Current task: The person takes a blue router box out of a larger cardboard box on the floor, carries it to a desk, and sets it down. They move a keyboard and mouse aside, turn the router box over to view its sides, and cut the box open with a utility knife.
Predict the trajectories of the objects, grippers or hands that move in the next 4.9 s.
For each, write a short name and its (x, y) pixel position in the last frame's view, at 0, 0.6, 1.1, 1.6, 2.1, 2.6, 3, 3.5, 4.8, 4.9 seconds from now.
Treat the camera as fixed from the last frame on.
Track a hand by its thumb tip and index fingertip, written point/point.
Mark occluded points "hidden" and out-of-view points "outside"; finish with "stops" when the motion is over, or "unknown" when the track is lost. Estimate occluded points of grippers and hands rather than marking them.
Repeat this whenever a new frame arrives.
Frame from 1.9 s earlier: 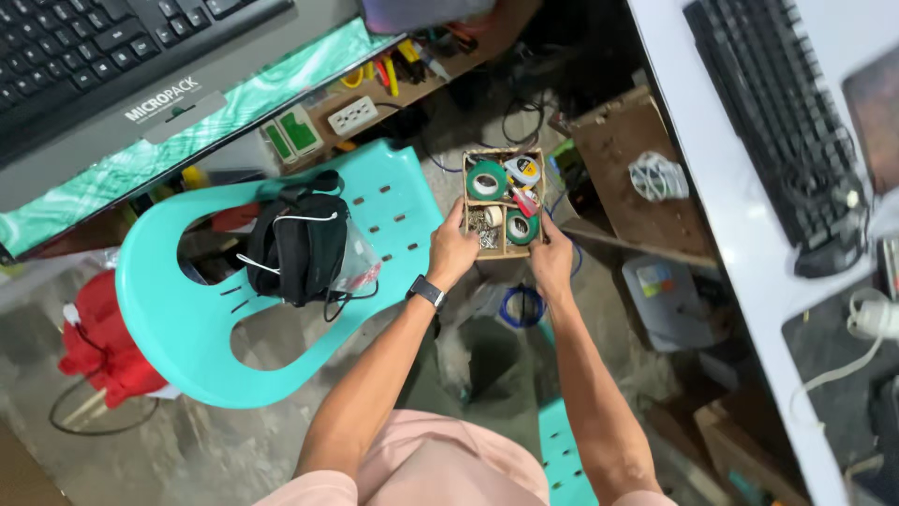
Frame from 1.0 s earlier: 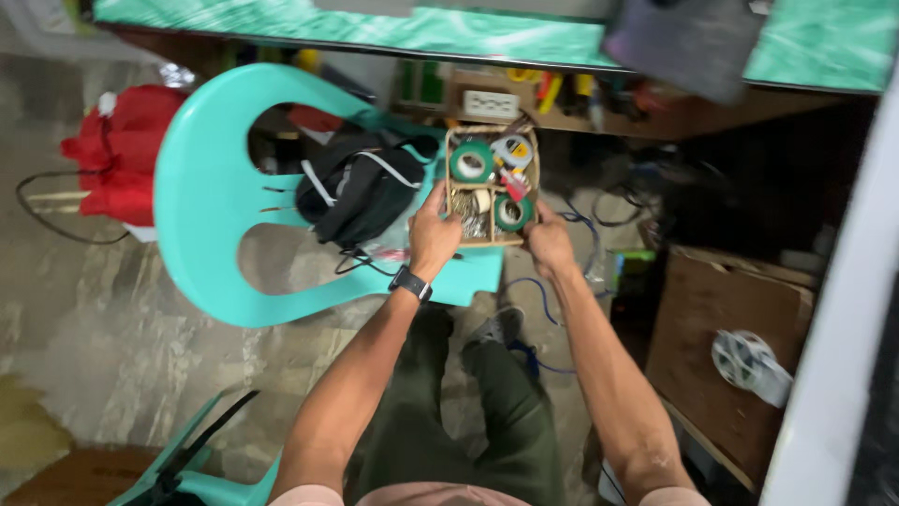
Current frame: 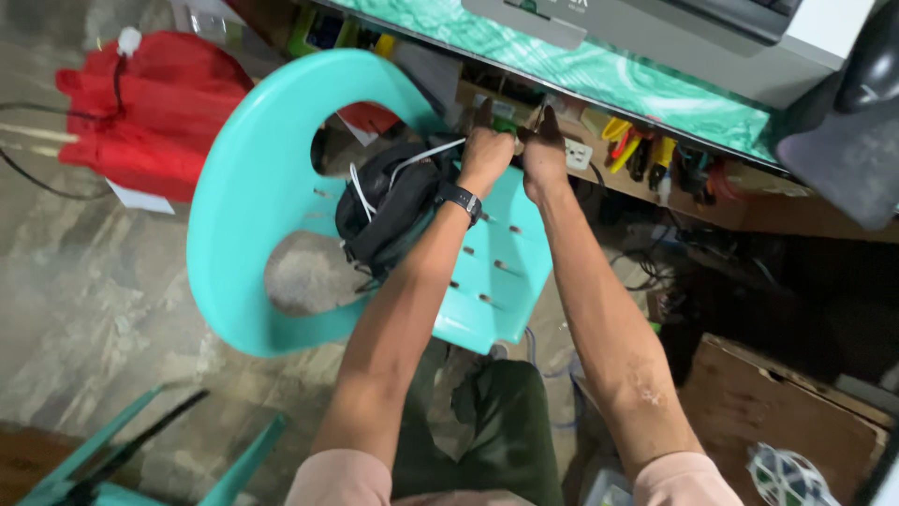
left hand: (523, 111)/(505, 101) (389, 249)/(392, 219) outside outside outside outside outside outside outside outside
right hand: (512, 100)/(547, 59) (442, 208)/(429, 192) outside outside outside outside outside outside outside outside

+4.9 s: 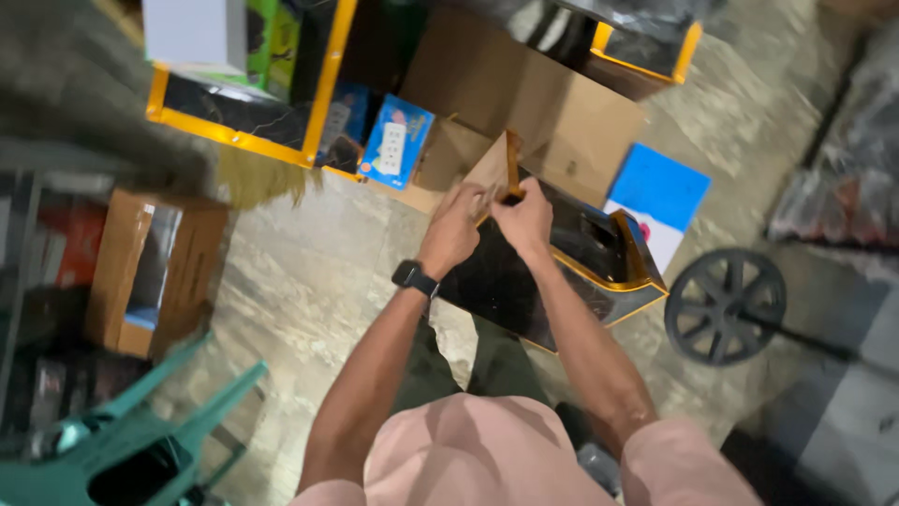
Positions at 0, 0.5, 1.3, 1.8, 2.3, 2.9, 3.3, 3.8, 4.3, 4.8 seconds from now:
black cabinet with gold trim: (548, 261) (498, 286) (561, 362) (632, 385) (701, 419) outside outside outside outside outside
left hand: (469, 216)/(481, 191) (523, 281)/(549, 281) (569, 397)/(565, 401) (671, 420)/(668, 414) (774, 387)/(763, 379) outside outside outside outside outside
right hand: (486, 200)/(513, 194) (511, 321)/(537, 329) (608, 455)/(613, 450) (625, 495)/(638, 485) outside outside outside outside outside outside

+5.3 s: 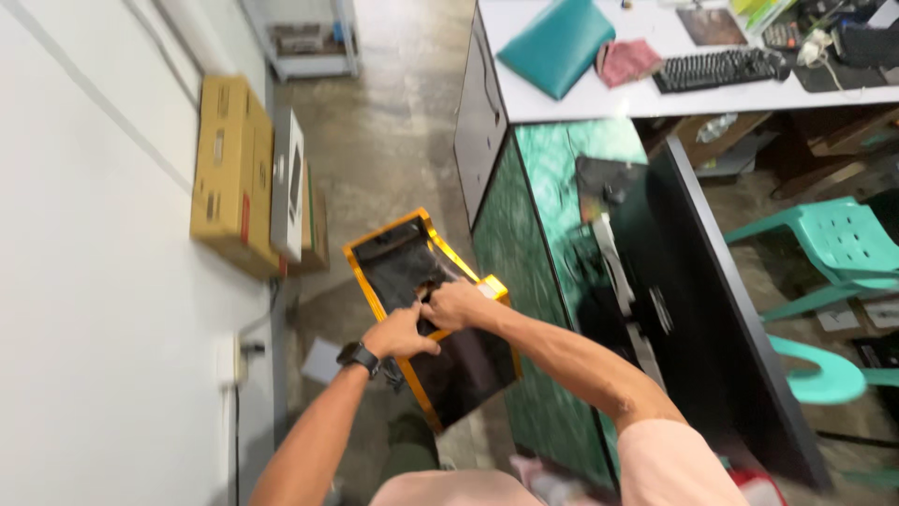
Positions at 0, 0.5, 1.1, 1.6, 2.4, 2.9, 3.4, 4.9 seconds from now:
black cabinet with gold trim: (433, 318) (419, 198) (358, 85) (323, 44) (307, 23) (292, 14) (283, 15) hidden
left hand: (437, 347)/(422, 304) (419, 200)/(411, 191) (376, 106)/(363, 107) (341, 49)/(332, 57) (316, 26)/(312, 38) (282, 29)/(270, 33) (337, 21)/(327, 17) (520, 251)/(540, 266)
right hand: (428, 310)/(444, 314) (418, 182)/(426, 191) (376, 96)/(375, 92) (351, 49)/(342, 51) (302, 33)/(295, 36) (291, 35)/(284, 18) (338, 25)/(334, 7) (569, 217)/(594, 230)

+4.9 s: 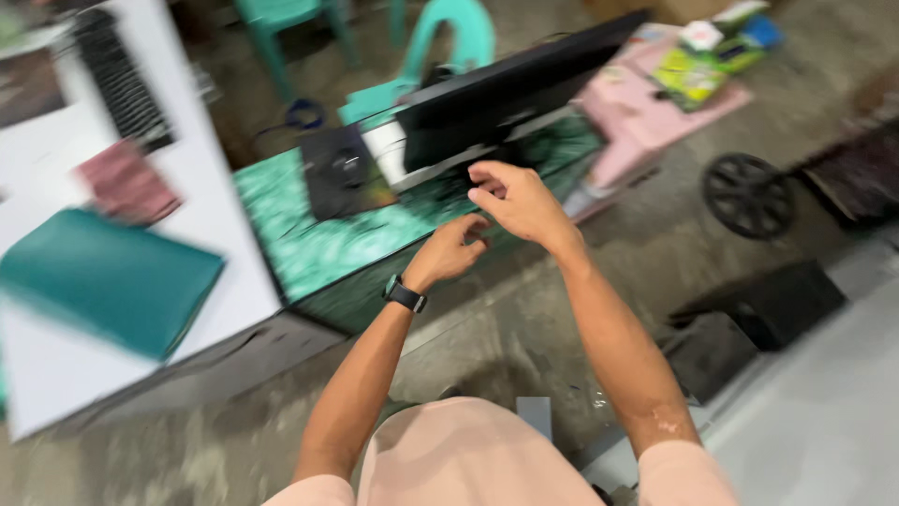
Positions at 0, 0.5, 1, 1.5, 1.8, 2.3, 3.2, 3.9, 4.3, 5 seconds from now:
left hand: (488, 245)/(489, 226) (669, 211)/(669, 195) (781, 149)/(780, 136) (825, 103)/(819, 92) (824, 68)/(807, 57) outside/(771, 6) outside outside outside outside
right hand: (477, 198)/(476, 176) (703, 193)/(707, 187) (806, 151)/(810, 149) (849, 100)/(850, 96) (844, 58)/(849, 49) outside outside outside outside outside

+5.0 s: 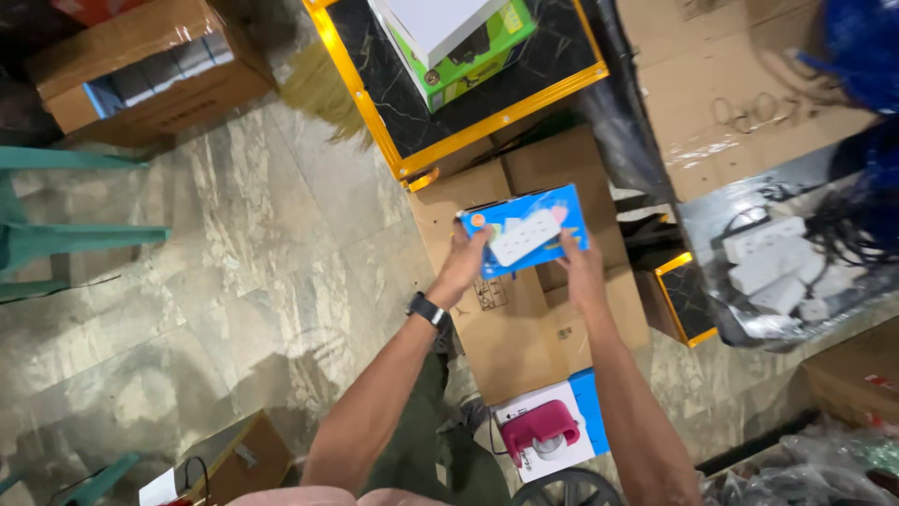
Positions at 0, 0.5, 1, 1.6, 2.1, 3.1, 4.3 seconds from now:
stack of blue power strip boxes: (524, 232) (671, 81) outside outside (600, 24) hidden hidden
large brown cardboard box: (531, 288) (531, 288) (531, 288) (531, 288) (531, 288) (537, 294) (506, 332)
left hand: (489, 227)/(480, 213) (628, 127)/(545, 132) (627, 67)/(538, 92) (462, 85)/outside (436, 104)/(334, 9) (478, 371)/(481, 359) (402, 384)/(395, 370)
right hand: (567, 233)/(564, 225) (775, 53)/(757, 37) outside outside (669, 64)/(646, 59) (550, 336)/(543, 333) (499, 361)/(495, 349)

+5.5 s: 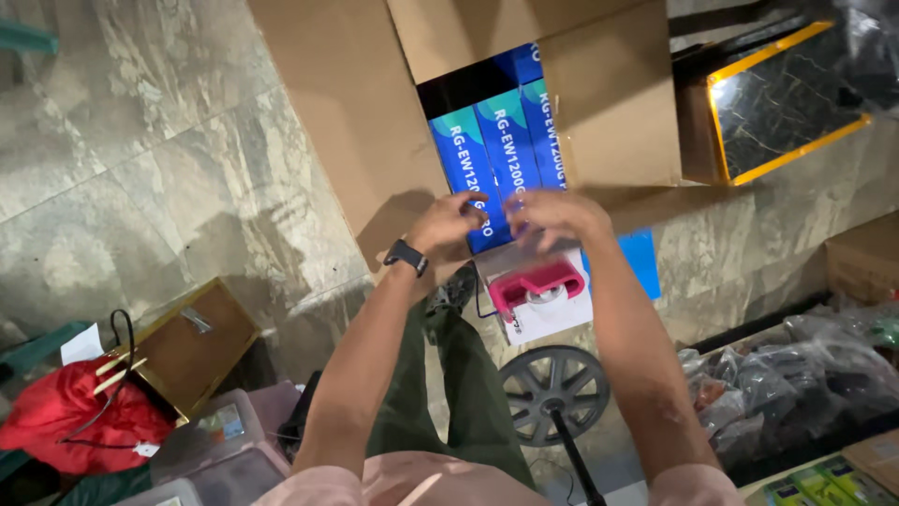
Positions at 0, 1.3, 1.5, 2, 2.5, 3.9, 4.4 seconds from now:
blue RG-EW1200G Pro router box: (468, 176) (486, 116) (471, 118) (513, 206) (745, 171) (785, 50) hidden
left hand: (480, 220)/(487, 200) (463, 165)/(470, 126) (455, 174)/(468, 145) (457, 169)/(521, 116) (555, 112)/outside (552, 117)/(588, 79) (681, 39)/outside
right hand: (512, 219)/(506, 213) (452, 218)/(497, 167) (448, 218)/(496, 170) (484, 220)/(550, 156) (642, 148)/(720, 53) (643, 92)/outside outside

